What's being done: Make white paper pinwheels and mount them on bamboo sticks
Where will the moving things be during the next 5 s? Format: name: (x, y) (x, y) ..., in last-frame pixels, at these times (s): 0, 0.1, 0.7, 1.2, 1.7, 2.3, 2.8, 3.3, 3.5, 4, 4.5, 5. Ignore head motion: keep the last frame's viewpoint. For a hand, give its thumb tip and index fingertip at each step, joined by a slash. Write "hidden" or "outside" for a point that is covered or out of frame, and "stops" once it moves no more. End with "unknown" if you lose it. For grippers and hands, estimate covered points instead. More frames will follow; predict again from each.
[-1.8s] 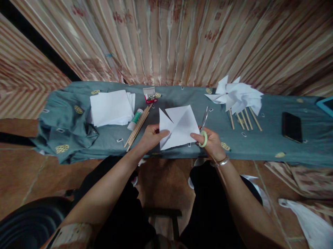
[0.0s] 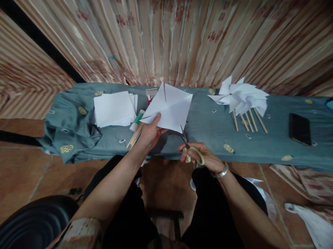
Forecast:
white paper square with diagonal cuts: (169, 108) (170, 109) (171, 109) (172, 112) (172, 112) (171, 110) (171, 111) (177, 117) stops
scissors with light green handles: (188, 148) (188, 148) (189, 148) (188, 148) (188, 148) (188, 147) (188, 146) (188, 144) (187, 143) (185, 143) (183, 144) (181, 144)
left hand: (162, 113)/(161, 111) (163, 113)/(161, 111) (165, 115)/(164, 111) (164, 116)/(164, 110) (165, 116)/(163, 110) (164, 115)/(162, 111) (172, 124)/(168, 116) (176, 127)/(170, 118) (175, 127)/(170, 119) (175, 127)/(173, 125) stops
right hand: (185, 150)/(178, 152) (185, 151)/(178, 152) (184, 152)/(179, 153) (184, 153)/(178, 153) (183, 153)/(179, 153) (182, 154)/(180, 152) (182, 154)/(180, 152) (180, 151)/(179, 149) (180, 151)/(178, 148) (177, 150)/(178, 149) unknown

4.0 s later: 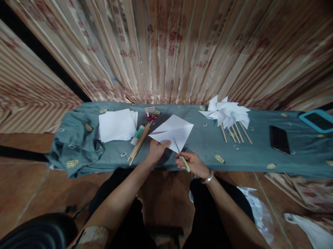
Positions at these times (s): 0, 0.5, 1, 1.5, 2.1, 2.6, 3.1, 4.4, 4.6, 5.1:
white paper square with diagonal cuts: (172, 131) (172, 131) (173, 131) (173, 132) (173, 131) (174, 135) (175, 134) (171, 133) (162, 129) (170, 145)
scissors with light green handles: (181, 156) (179, 156) (177, 157) (178, 156) (178, 156) (178, 156) (179, 155) (178, 157) (183, 163) (202, 142)
left hand: (172, 141)/(169, 139) (171, 142)/(170, 140) (171, 141)/(170, 141) (173, 142)/(172, 140) (172, 142)/(172, 141) (172, 142)/(172, 141) (174, 143)/(173, 142) (170, 140)/(168, 137) (162, 134)/(160, 130) (170, 150)/(169, 145)

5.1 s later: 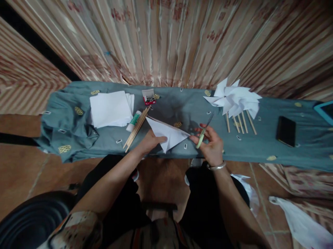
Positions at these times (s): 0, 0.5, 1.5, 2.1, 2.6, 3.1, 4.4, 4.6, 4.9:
white paper square with diagonal cuts: (168, 133) (175, 132) (167, 114) (165, 111) (166, 111) (166, 113) (166, 113) (169, 116) (170, 117)
scissors with light green handles: (203, 131) (200, 133) (192, 138) (183, 150) stops
left hand: (167, 139)/(167, 134) (171, 142)/(170, 139) (167, 125)/(164, 128) (165, 123)/(162, 122) (165, 124)/(162, 123) (165, 125)/(163, 126) (164, 125)/(161, 128) (167, 128)/(163, 132) (167, 128)/(163, 133)

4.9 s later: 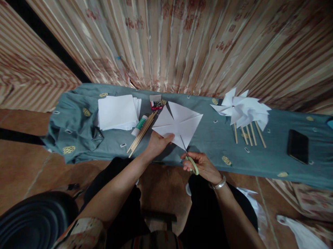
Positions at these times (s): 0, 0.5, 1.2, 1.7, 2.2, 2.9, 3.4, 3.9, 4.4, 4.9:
white paper square with diagonal cuts: (177, 124) (177, 125) (180, 127) (180, 127) (181, 128) (177, 126) (178, 131) (175, 132) (175, 133) (176, 130)
scissors with light green handles: (188, 158) (188, 157) (189, 157) (190, 157) (190, 156) (191, 158) (207, 138) (206, 134) stops
left hand: (174, 136)/(169, 140) (174, 136)/(169, 140) (177, 138)/(171, 143) (178, 138)/(171, 143) (179, 140)/(172, 144) (175, 136)/(171, 134) (176, 143)/(172, 136) (154, 139)/(156, 132) (137, 132)/(136, 123) (132, 129)/(133, 125)
right hand: (181, 164)/(181, 161) (180, 162)/(180, 160) (180, 162)/(179, 158) (181, 163)/(181, 159) (181, 162)/(181, 160) (184, 163)/(184, 161) (204, 146)/(215, 138) (205, 139)/(208, 136) (183, 134)/(185, 129) (170, 131)/(168, 127)

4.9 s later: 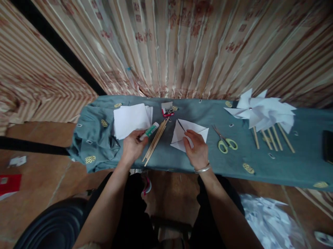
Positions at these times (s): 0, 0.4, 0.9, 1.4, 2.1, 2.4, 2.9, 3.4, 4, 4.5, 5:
green and white glue stick: (149, 131) (193, 150) (216, 135) (203, 133) (200, 131) stops
left hand: (147, 137)/(147, 133) (187, 156)/(187, 151) (187, 145)/(194, 140) (190, 155)/(194, 149) stops
right hand: (185, 138)/(183, 134) (189, 150)/(185, 144) (215, 131)/(210, 134) (195, 133)/(196, 133) (192, 132)/(193, 133) (191, 132)/(193, 132) (190, 133)/(191, 132) (190, 132)/(193, 132) (190, 132)/(192, 131) (190, 133)/(192, 134) (191, 133)/(193, 135)

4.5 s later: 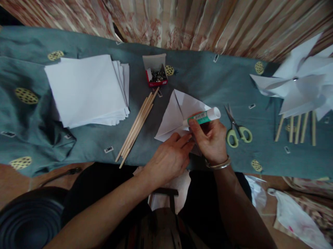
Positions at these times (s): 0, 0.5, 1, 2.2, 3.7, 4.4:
green and white glue stick: (203, 117) (205, 118) (207, 118) (205, 118) (214, 137) (193, 152)
left hand: (187, 154)/(194, 146) (186, 154)/(193, 146) (187, 154)/(194, 145) (187, 154)/(193, 145) (193, 152)/(189, 135) (187, 163)/(184, 146)
right hand: (190, 121)/(192, 120) (191, 121)/(194, 123) (193, 121)/(196, 121) (190, 122)/(194, 122) (210, 140)/(203, 136) (189, 159)/(185, 150)

